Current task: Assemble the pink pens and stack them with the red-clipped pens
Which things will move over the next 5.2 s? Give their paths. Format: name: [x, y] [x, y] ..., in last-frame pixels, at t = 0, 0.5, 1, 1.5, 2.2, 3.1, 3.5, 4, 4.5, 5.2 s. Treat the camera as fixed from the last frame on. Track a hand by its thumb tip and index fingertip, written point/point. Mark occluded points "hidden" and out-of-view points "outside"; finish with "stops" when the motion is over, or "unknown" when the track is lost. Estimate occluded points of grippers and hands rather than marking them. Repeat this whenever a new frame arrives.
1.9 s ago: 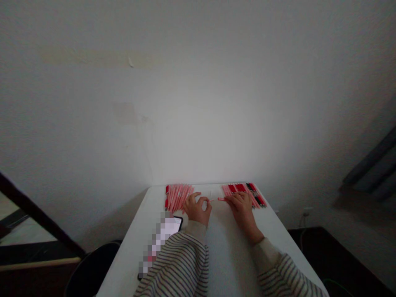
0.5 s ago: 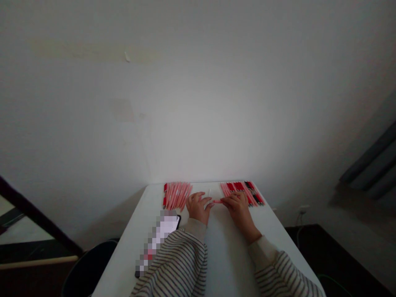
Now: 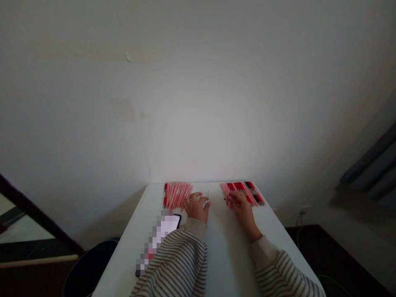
thin white pen refill: [209, 193] [209, 193] [209, 193] [209, 193] [209, 193] [209, 193] [209, 196] [210, 198] [216, 204] [221, 200]
left hand: [208, 203]/[208, 199] [207, 203]/[207, 200] [208, 204]/[207, 201] [208, 203]/[207, 201] [208, 203]/[207, 201] [208, 209]/[206, 207] [207, 208]/[206, 206] [204, 204]/[204, 204] [208, 204]/[209, 205] [205, 201]/[205, 201]
right hand: [230, 197]/[228, 195] [226, 200]/[225, 200] [226, 200]/[226, 200] [228, 198]/[227, 200] [228, 199]/[229, 196] [220, 201]/[220, 202] [221, 201]/[222, 201] [227, 200]/[226, 198] [224, 203]/[222, 201] [228, 200]/[227, 199]

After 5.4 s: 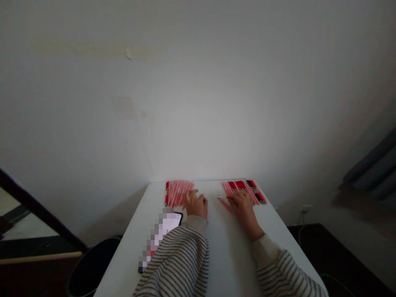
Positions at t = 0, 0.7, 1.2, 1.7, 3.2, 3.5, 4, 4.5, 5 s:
pink pen barrel: [225, 204] [225, 204] [225, 204] [225, 204] [223, 202] [221, 202] [225, 198] [228, 196] [224, 198]
thin white pen refill: [222, 197] [219, 198] [218, 198] [217, 200] [213, 194] [213, 194] [212, 194] [211, 193] [213, 197]
right hand: [229, 198]/[227, 198] [228, 199]/[227, 199] [227, 199]/[226, 199] [225, 200]/[224, 200] [225, 203]/[224, 202] [222, 203]/[223, 203] [229, 199]/[228, 198] [232, 197]/[231, 194] [228, 199]/[226, 197]

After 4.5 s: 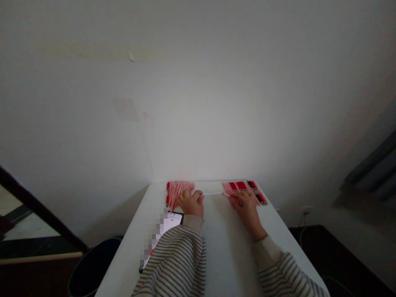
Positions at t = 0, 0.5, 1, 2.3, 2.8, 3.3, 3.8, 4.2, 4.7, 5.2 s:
pink pen tip section: hidden hidden hidden hidden hidden [202, 197] [203, 194] [203, 194] [204, 196] [211, 198]
left hand: [201, 194]/[201, 194] [204, 195]/[205, 195] [206, 196]/[207, 197] [208, 197]/[210, 196] [202, 195]/[199, 189] [202, 196]/[199, 199] [199, 194]/[199, 195] [199, 195]/[199, 194] [199, 195]/[200, 193] [207, 197]/[208, 198]
right hand: [233, 197]/[232, 195] [229, 200]/[227, 197] [226, 201]/[223, 199] [226, 202]/[223, 199] [229, 200]/[226, 197] [230, 199]/[227, 197] [230, 199]/[227, 197] [230, 199]/[227, 197] [229, 200]/[226, 198] [227, 200]/[223, 198]

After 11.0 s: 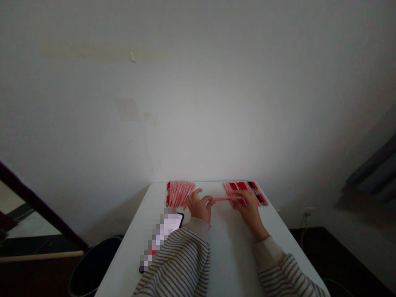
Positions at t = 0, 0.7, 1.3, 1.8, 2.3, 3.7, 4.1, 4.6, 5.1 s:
pink pen barrel: [226, 199] [230, 198] [233, 200] [233, 200] [235, 199] [236, 198] [238, 194] [233, 197] [222, 203]
pink pen tip section: [215, 199] [222, 205] [224, 205] [224, 204] [225, 204] [228, 203] [229, 202] hidden hidden
left hand: [213, 201]/[212, 198] [221, 206]/[220, 205] [226, 218]/[218, 204] [226, 218]/[218, 203] [226, 218]/[218, 203] [224, 218]/[217, 204] [220, 212]/[216, 202] [216, 203]/[214, 195] [213, 199]/[213, 198]
right hand: [234, 198]/[234, 194] [238, 191]/[236, 193] [248, 189]/[245, 196] [249, 190]/[247, 196] [252, 189]/[248, 197] [246, 190]/[244, 188] [242, 191]/[244, 184] [231, 200]/[234, 192] [224, 207]/[221, 201]

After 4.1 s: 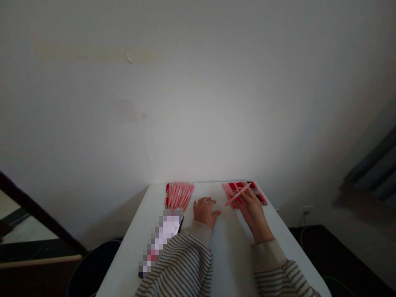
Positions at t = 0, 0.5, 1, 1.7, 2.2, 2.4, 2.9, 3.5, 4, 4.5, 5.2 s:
pink pen barrel: [238, 195] [233, 198] [222, 203] [217, 200] [217, 200] [217, 199] [225, 195] [252, 188] [259, 189] stops
left hand: [220, 213]/[216, 202] [216, 204]/[214, 196] [213, 200]/[213, 199] [201, 194]/[200, 192] [201, 194]/[199, 190] [202, 193]/[200, 190] [214, 187]/[212, 184] [241, 182]/[241, 175] [252, 185]/[251, 178] [254, 186]/[254, 180] [254, 186]/[254, 181]
right hand: [242, 192]/[244, 185] [232, 201]/[234, 192] [224, 208]/[221, 202] [229, 205]/[226, 202] [229, 205]/[226, 203] [230, 205]/[227, 202] [235, 203]/[232, 200] [260, 197]/[257, 195] [266, 196]/[264, 193] [267, 196]/[264, 192] [266, 199]/[265, 194]

